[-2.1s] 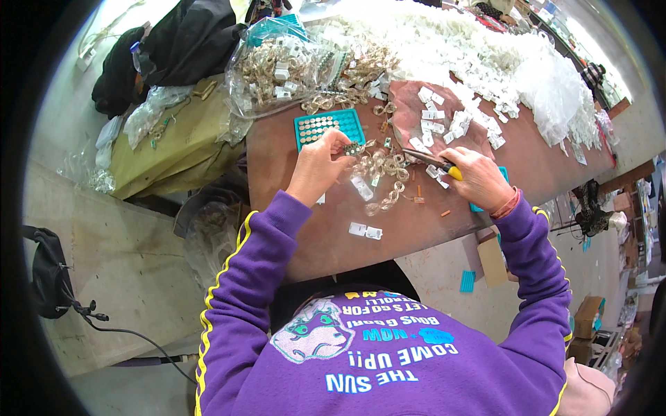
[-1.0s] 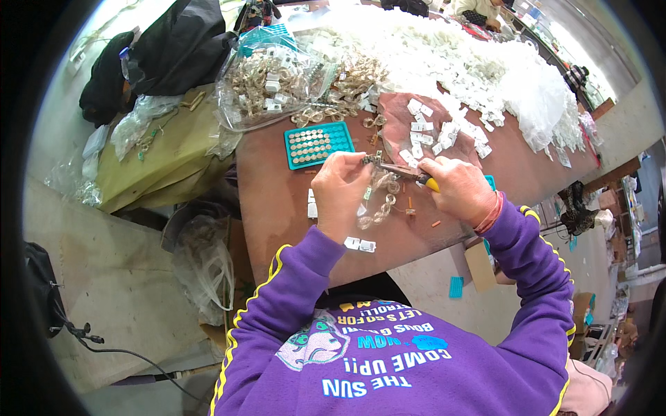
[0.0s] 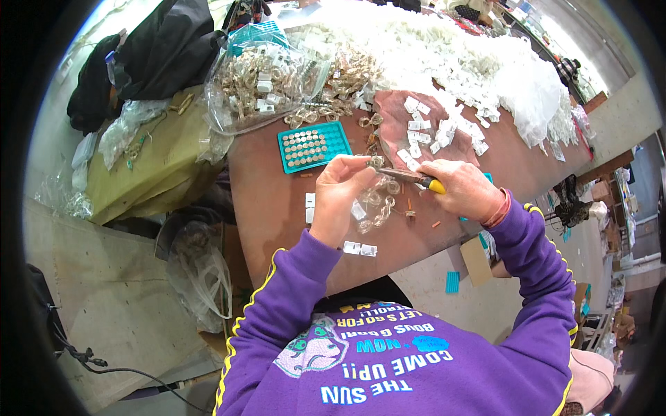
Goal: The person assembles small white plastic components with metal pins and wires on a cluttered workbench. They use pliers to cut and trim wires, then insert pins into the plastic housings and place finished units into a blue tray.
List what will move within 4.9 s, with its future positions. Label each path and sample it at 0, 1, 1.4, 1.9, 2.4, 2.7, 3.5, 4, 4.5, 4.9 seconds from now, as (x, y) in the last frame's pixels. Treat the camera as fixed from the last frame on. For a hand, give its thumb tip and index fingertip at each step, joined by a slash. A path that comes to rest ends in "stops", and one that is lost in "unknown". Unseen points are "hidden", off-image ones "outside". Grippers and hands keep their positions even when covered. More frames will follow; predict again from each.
yellow-handled pliers: (419, 180) (426, 186) (424, 186) (484, 212) (482, 206) (478, 197) (429, 153) (424, 178) (423, 159) (419, 215)
short circuit board strip with wire coils: (376, 162) (388, 172) hidden hidden hidden hidden hidden hidden hidden hidden
long circuit board strip with wire coils: hidden hidden hidden hidden (316, 41) (338, 24) (400, 177) (384, 172) (391, 176) (364, 166)
left hand: (369, 170)/(368, 161) (375, 163)/(387, 150) (377, 129)/(386, 124) (320, 75)/(321, 69) (319, 48)/(321, 29) (316, 9)/(310, 5) (383, 187)/(397, 159) (373, 183)/(377, 167) (376, 187)/(380, 175) (362, 175)/(359, 162)
right hand: (427, 193)/(421, 173) (428, 203)/(419, 185) (434, 196)/(426, 178) (487, 228)/(493, 215) (484, 218)/(487, 202) (476, 210)/(479, 188) (413, 179)/(414, 163) (413, 201)/(409, 186) (408, 190)/(405, 167) (403, 223)/(400, 211)

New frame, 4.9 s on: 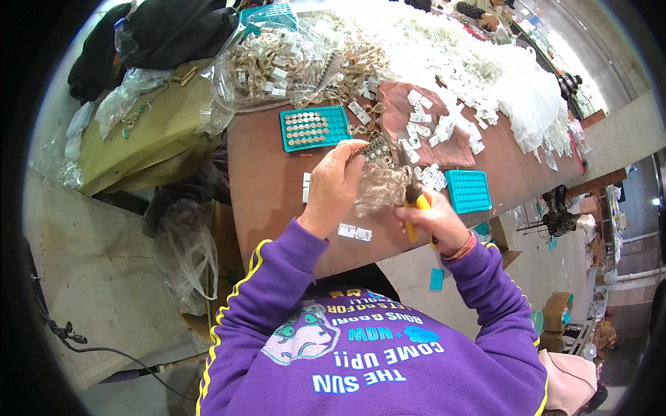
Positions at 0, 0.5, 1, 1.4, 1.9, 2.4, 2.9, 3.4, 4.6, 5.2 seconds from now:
yellow-handled pliers: (416, 203) (430, 176) (428, 167) (428, 172) (434, 157) (419, 168) (424, 170) (438, 151) (423, 170) (421, 164)
long circuit board strip with wire coils: (366, 150) (374, 163) (369, 158) (372, 162) (366, 159) (361, 161) (364, 163) (359, 162) (366, 160) (363, 156)
left hand: (364, 159)/(362, 145) (375, 170)/(376, 156) (369, 165)/(367, 152) (374, 169)/(374, 154) (371, 166)/(368, 148) (369, 167)/(360, 156) (373, 169)/(369, 159) (369, 168)/(370, 150) (373, 168)/(371, 156) (367, 163)/(365, 150)
right hand: (400, 210)/(397, 198) (439, 189)/(435, 169) (446, 178)/(443, 163) (441, 181)/(437, 165) (446, 164)/(445, 148) (441, 173)/(435, 160) (442, 176)/(433, 163) (456, 158)/(453, 146) (435, 180)/(427, 162) (440, 172)/(433, 158)

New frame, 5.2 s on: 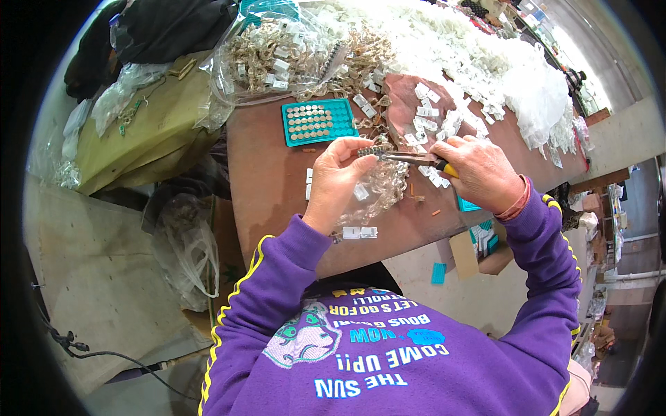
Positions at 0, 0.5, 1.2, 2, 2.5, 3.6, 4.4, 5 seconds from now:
yellow-handled pliers: (429, 161) (423, 158) (419, 162) (420, 168) (416, 171) (465, 282) (451, 289) (461, 93)
white hinged plastic housing: (364, 105) (364, 105) (364, 105) (364, 105) (364, 105) (362, 106) (322, 34) (284, 195)
left hand: (373, 159)/(371, 145) (368, 156)/(361, 147) (373, 161)/(372, 147) (366, 150)/(372, 141) (363, 151)/(374, 142) (352, 101)/(361, 92) (326, 43)/(316, 43) (278, 203)/(279, 198)
right hand: (449, 170)/(441, 155) (440, 170)/(437, 153) (439, 171)/(433, 158) (434, 181)/(422, 162) (421, 185)/(414, 165) (464, 281)/(458, 267) (438, 296)/(439, 281) (446, 98)/(458, 91)

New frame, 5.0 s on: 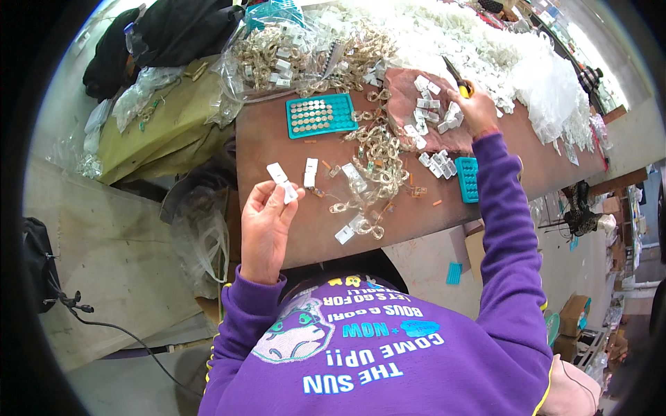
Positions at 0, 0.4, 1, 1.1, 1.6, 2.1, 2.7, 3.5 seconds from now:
yellow-handled pliers: (461, 83) (444, 81) (446, 90) stops
white hinged plastic housing: (282, 182) (372, 238) (326, 199) (319, 190) (333, 159) (336, 166) (343, 176) (329, 175)
small circuit board with wire coil: hidden hidden (378, 106) (377, 97) (357, 164) (348, 179) (350, 194) (338, 200)
left hand: (276, 188)/(278, 184) (363, 252)/(361, 243) (328, 212)/(321, 205) (319, 199)/(314, 196) (330, 167)/(330, 163) (342, 184)/(331, 177) (345, 194)/(338, 184) (335, 188)/(325, 185)
right hand: (448, 90)/(461, 83) (435, 83)/(450, 79) (382, 107)/(376, 104) (379, 98)/(370, 92) (370, 164)/(363, 157) (355, 180)/(352, 179) (357, 196)/(355, 195) (345, 206)/(346, 200)

